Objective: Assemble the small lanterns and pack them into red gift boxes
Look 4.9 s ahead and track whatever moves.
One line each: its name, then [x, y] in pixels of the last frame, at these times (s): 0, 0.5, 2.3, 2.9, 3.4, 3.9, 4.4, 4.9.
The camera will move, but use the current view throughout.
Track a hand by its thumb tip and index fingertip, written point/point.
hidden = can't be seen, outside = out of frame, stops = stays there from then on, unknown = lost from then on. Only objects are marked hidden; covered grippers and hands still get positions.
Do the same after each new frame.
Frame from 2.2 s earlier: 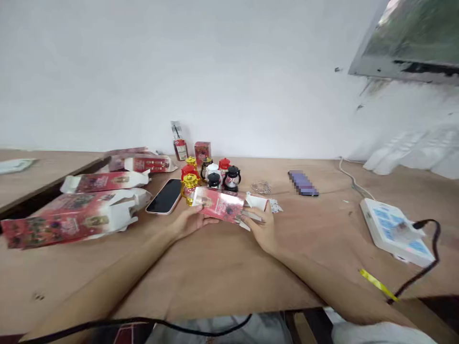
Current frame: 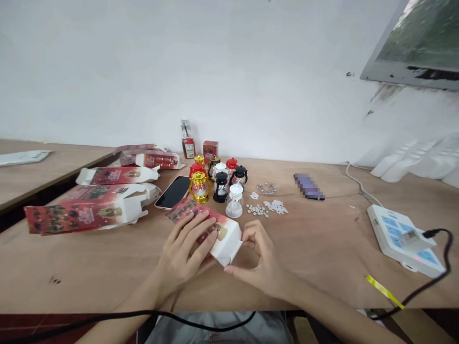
red gift box: [208, 230] [201, 235] [90, 176] [94, 177] stops
white mini lantern: [235, 201] [235, 201] [235, 201] [232, 205] [233, 208] [232, 208] [231, 209] [237, 221]
left hand: [216, 249]/[222, 231] [199, 238]/[219, 222] [131, 161]/[132, 157] [233, 222]/[231, 204] [228, 221]/[222, 210] [223, 217]/[218, 206] [221, 218]/[221, 207] [229, 224]/[227, 215]
right hand: [226, 266]/[242, 243] [246, 251]/[240, 244] [257, 247]/[247, 236] [231, 224]/[231, 208] [246, 221]/[240, 217] [236, 229]/[234, 221] [245, 221]/[247, 229] [252, 206]/[252, 217]

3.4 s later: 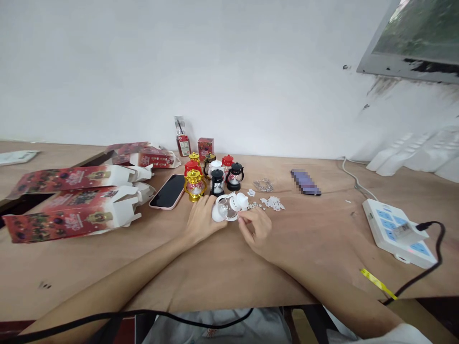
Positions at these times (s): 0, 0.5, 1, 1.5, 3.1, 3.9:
white mini lantern: [229, 206] [228, 206] [226, 208] [233, 219] [226, 207] [228, 205]
right hand: [241, 219]/[236, 216] [232, 227]/[230, 220] [241, 219]/[243, 227] [248, 203]/[248, 215] [279, 178]/[273, 184] [269, 188]/[267, 185]

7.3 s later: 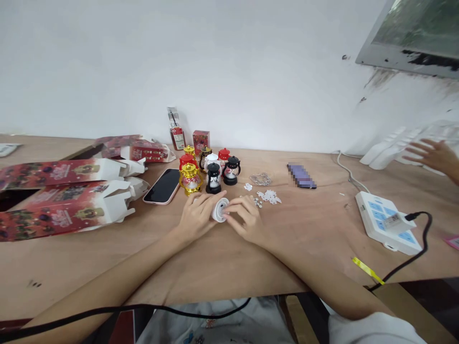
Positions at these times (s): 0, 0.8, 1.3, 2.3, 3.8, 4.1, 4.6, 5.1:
right hand: [226, 214]/[224, 214] [226, 215]/[224, 219] [228, 215]/[227, 216] [257, 193]/[254, 193] [229, 211]/[225, 214] [229, 211]/[225, 213] [228, 207]/[227, 210] [228, 207]/[226, 211]

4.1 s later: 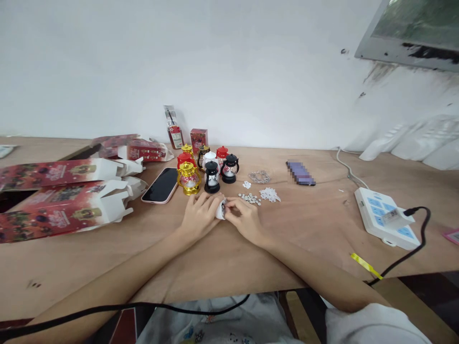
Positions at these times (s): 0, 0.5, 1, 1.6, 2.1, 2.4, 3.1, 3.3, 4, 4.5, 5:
white mini lantern: [219, 209] [220, 207] [220, 206] [216, 192] [230, 180] [230, 178] [225, 175] stops
red gift box: [199, 139] [199, 139] [199, 139] [199, 139] [199, 139] [199, 139] [199, 139] [199, 139] [197, 138] [210, 101] [217, 198]
left hand: [224, 207]/[222, 198] [223, 206]/[220, 196] [219, 203]/[228, 197] [225, 205]/[237, 204] [232, 194]/[242, 197] [234, 191]/[243, 193] [235, 214]/[239, 213] [235, 213]/[239, 213] [236, 214]/[240, 212] [235, 210]/[240, 204] [216, 206]/[227, 201]
right hand: [227, 209]/[224, 211] [226, 206]/[225, 208] [226, 205]/[225, 209] [249, 191]/[247, 194] [258, 184]/[254, 185] [256, 184]/[250, 185] [258, 179]/[250, 184] [258, 175]/[252, 177] [195, 145]/[195, 132] [223, 98]/[232, 95] [230, 207]/[233, 189]

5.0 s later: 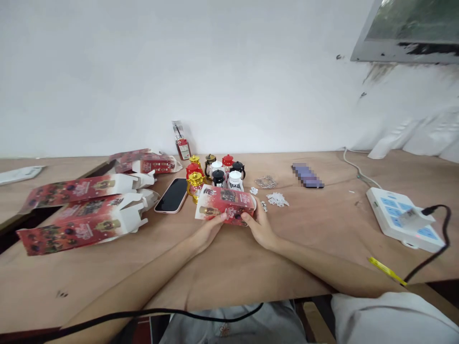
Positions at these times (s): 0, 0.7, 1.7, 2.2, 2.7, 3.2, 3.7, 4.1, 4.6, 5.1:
red gift box: [226, 205] [216, 201] [218, 206] [201, 169] [172, 106] [206, 137] [219, 147] [213, 145] [194, 143] [170, 135]
left hand: [225, 213]/[235, 208] [206, 192]/[221, 194] [223, 219]/[221, 205] unknown
right hand: [239, 214]/[241, 196] [245, 216]/[234, 214] [241, 215]/[239, 215] [250, 203]/[248, 208] [237, 186]/[236, 192] [242, 142]/[243, 148] [224, 168]/[245, 158] [241, 160]/[242, 158] [245, 146]/[235, 156] [248, 146]/[239, 156]

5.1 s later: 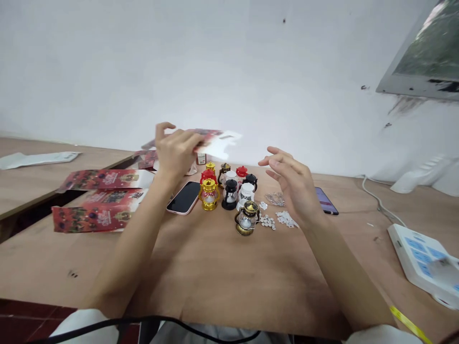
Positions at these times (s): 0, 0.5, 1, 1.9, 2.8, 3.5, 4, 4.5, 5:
red gift box: [197, 141] [141, 154] [145, 159] [153, 163] stops
bronze mini lantern: [247, 218] [246, 219] [246, 217] [237, 218] [235, 217] [233, 222] [230, 221] [217, 219] [233, 243]
left hand: [199, 139]/[205, 142] [166, 149]/[155, 149] [159, 159]/[160, 151] [241, 243]/[243, 219] [225, 217]/[228, 221] [225, 217]/[225, 229] [220, 215]/[220, 217] [232, 228]/[222, 210] [237, 243]/[242, 232]
right hand: [270, 161]/[259, 169] [244, 203]/[244, 195] [246, 213]/[245, 203] [254, 216]/[256, 206] [273, 214]/[267, 221] [263, 219]/[261, 234] [295, 186]/[293, 187] [281, 201]/[278, 195] [242, 244]/[241, 246]

